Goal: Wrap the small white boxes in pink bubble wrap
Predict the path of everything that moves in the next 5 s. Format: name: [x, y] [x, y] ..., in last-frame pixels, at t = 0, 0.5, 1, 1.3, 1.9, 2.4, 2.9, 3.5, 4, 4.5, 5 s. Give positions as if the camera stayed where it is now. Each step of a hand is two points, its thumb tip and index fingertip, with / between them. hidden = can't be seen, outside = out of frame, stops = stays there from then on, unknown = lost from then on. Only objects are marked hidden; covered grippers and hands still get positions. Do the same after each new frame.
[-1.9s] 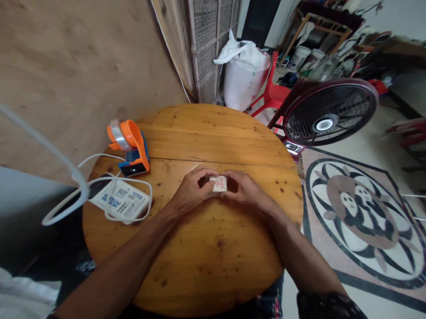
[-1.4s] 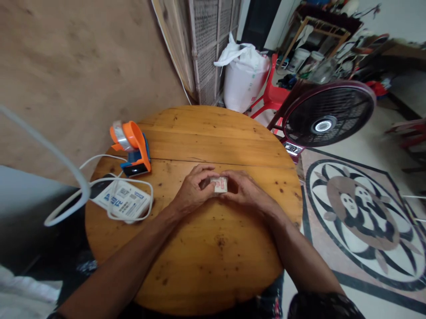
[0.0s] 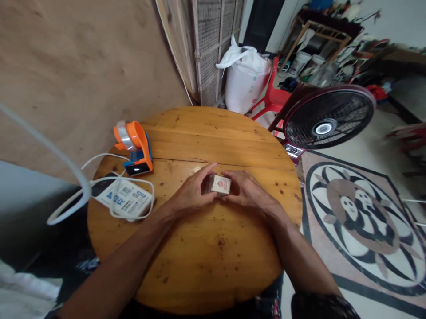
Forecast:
left hand: [215, 193]/[218, 165] [215, 192]/[216, 165] [216, 184]/[215, 166] [208, 178]/[211, 165] [201, 169]/[205, 164] [199, 168]/[206, 165] [198, 170]/[204, 166] [200, 172]/[205, 167] [205, 175]/[207, 169] [211, 180]/[212, 174] [216, 185]/[216, 174]
right hand: [222, 198]/[219, 173] [228, 204]/[222, 170] [224, 199]/[218, 171] [242, 168]/[237, 157] [243, 161]/[239, 160] [245, 158]/[242, 161] [247, 156]/[242, 162] [247, 156]/[241, 162] [246, 158]/[240, 163] [237, 164]/[234, 162] [237, 163]/[232, 163]

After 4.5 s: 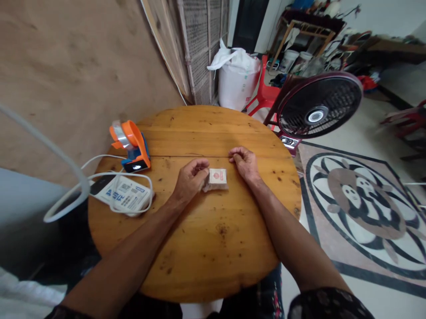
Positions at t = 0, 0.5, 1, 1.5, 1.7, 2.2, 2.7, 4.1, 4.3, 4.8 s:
small white box with red print: [218, 177] [218, 178] [218, 178] [218, 178] [217, 178] [217, 178] [216, 177] [220, 183] [218, 191] [215, 202]
pink bubble wrap sheet: [216, 180] [217, 181] [217, 181] [216, 181] [216, 181] [218, 181] [218, 181] [224, 180] [224, 183] [225, 188]
left hand: [209, 170]/[208, 165] [213, 174]/[213, 165] [215, 174]/[215, 163] [208, 170]/[208, 165] [209, 171]/[209, 165] [213, 175]/[213, 168] [214, 177]/[214, 168] [224, 193]/[217, 159] [223, 188]/[218, 159] [216, 179]/[218, 176]
right hand: [233, 154]/[230, 154] [232, 151]/[228, 153] [229, 151]/[220, 154] [223, 177]/[223, 168] [219, 180]/[218, 170] [219, 173]/[218, 172] [221, 171]/[219, 171] [232, 159]/[231, 161] [237, 154]/[236, 157] [237, 147]/[239, 155]

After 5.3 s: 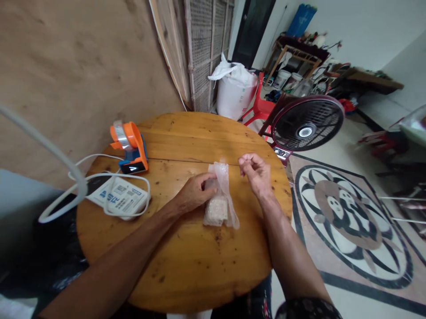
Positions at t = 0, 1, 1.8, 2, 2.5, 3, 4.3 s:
pink bubble wrap sheet: [220, 195] [222, 199] [224, 189] [225, 189] [224, 190] [223, 190] [218, 185]
left hand: [217, 190]/[220, 179] [218, 195]/[225, 169] [211, 180]/[209, 176] [210, 180]/[211, 177] [213, 181]/[211, 180] [210, 183]/[209, 179] [191, 165]/[191, 157]
right hand: [240, 160]/[240, 164] [218, 177]/[221, 176] [238, 164]/[240, 172] [238, 164]/[240, 173] [234, 165]/[234, 169] [232, 165]/[231, 169] [246, 168]/[244, 173]

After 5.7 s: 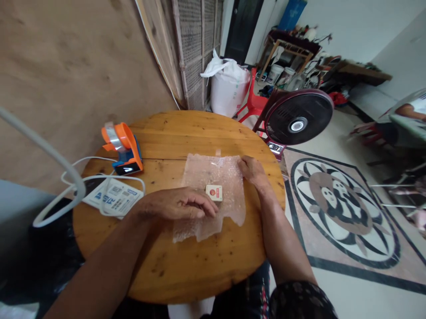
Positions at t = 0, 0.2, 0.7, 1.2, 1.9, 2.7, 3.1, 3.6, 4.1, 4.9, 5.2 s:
small white box with red print: [214, 192] [214, 192] [214, 192] [214, 192] [214, 192] [211, 195] [215, 192] [260, 180] [256, 182] stops
pink bubble wrap sheet: [212, 193] [213, 194] [213, 198] [212, 198] [211, 196] [203, 193] [203, 195] [209, 195] [201, 195] [212, 194] [212, 191]
left hand: [206, 217]/[216, 220] [212, 230]/[226, 237] [213, 236]/[232, 245] [218, 237]/[233, 244] [234, 241]/[235, 242] [231, 241]/[232, 241] [229, 241]/[232, 242] [229, 241]/[233, 240] [228, 240]/[231, 239] [213, 200]/[216, 197] [213, 203]/[212, 196]
right hand: [241, 161]/[239, 167] [241, 161]/[239, 167] [240, 163]/[239, 167] [240, 165]/[240, 166] [238, 162]/[238, 164] [211, 212]/[201, 189] [212, 200]/[208, 182] [255, 184]/[260, 171] [220, 200]/[208, 193] [225, 193]/[220, 183] [225, 191]/[224, 177]

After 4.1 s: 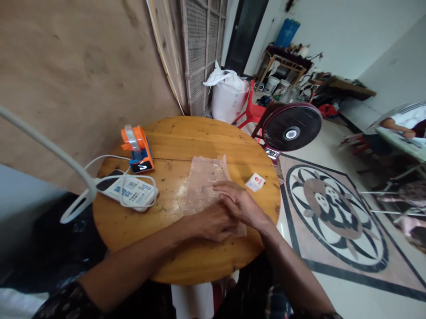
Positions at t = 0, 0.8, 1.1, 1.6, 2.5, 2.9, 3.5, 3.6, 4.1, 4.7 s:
small white box with red print: [255, 183] [255, 183] [255, 183] [255, 183] [255, 183] [255, 183] [255, 183] [255, 183] [261, 178] [225, 186]
pink bubble wrap sheet: [208, 191] [217, 191] [217, 189] [216, 189] [217, 188] [218, 189] [217, 189] [218, 189] [217, 188] [212, 189]
left hand: [232, 231]/[234, 231] [218, 196]/[220, 194] [218, 199]/[217, 194] [212, 194]/[215, 191] [209, 195]/[216, 191] [209, 199]/[214, 193] [212, 200]/[214, 192] [212, 200]/[214, 193] [215, 206]/[214, 194] [207, 202]/[215, 192]
right hand: [226, 195]/[215, 189] [228, 191]/[224, 182] [228, 189]/[227, 177] [229, 187]/[226, 177] [234, 188]/[228, 177] [235, 188]/[228, 178] [236, 188]/[230, 180] [238, 189]/[231, 181] [259, 182]/[263, 173] [222, 193]/[222, 183]

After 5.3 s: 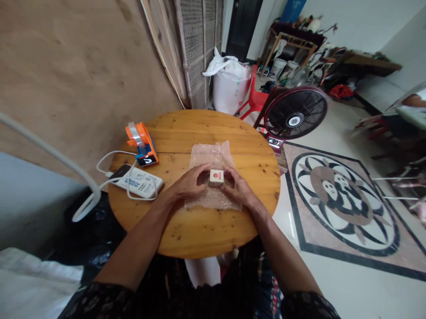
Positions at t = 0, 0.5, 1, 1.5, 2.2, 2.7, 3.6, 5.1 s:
small white box with red print: [216, 177] [216, 178] [215, 178] [215, 177] [215, 178] [215, 178] [214, 176] [216, 187]
pink bubble wrap sheet: [212, 177] [212, 177] [212, 177] [212, 177] [210, 176] [210, 174] [210, 166] [213, 175]
left hand: [203, 186]/[214, 166] [206, 185]/[215, 168] [206, 184]/[217, 170] [205, 185]/[216, 169] [205, 184]/[216, 169] [206, 185]/[217, 170] [210, 188]/[210, 182] [212, 185]/[208, 189]
right hand: [222, 187]/[222, 167] [222, 187]/[222, 168] [222, 187]/[221, 169] [224, 183]/[227, 166] [223, 217]/[218, 200] [227, 198]/[221, 197] [224, 178]/[223, 185] [227, 181]/[223, 183]

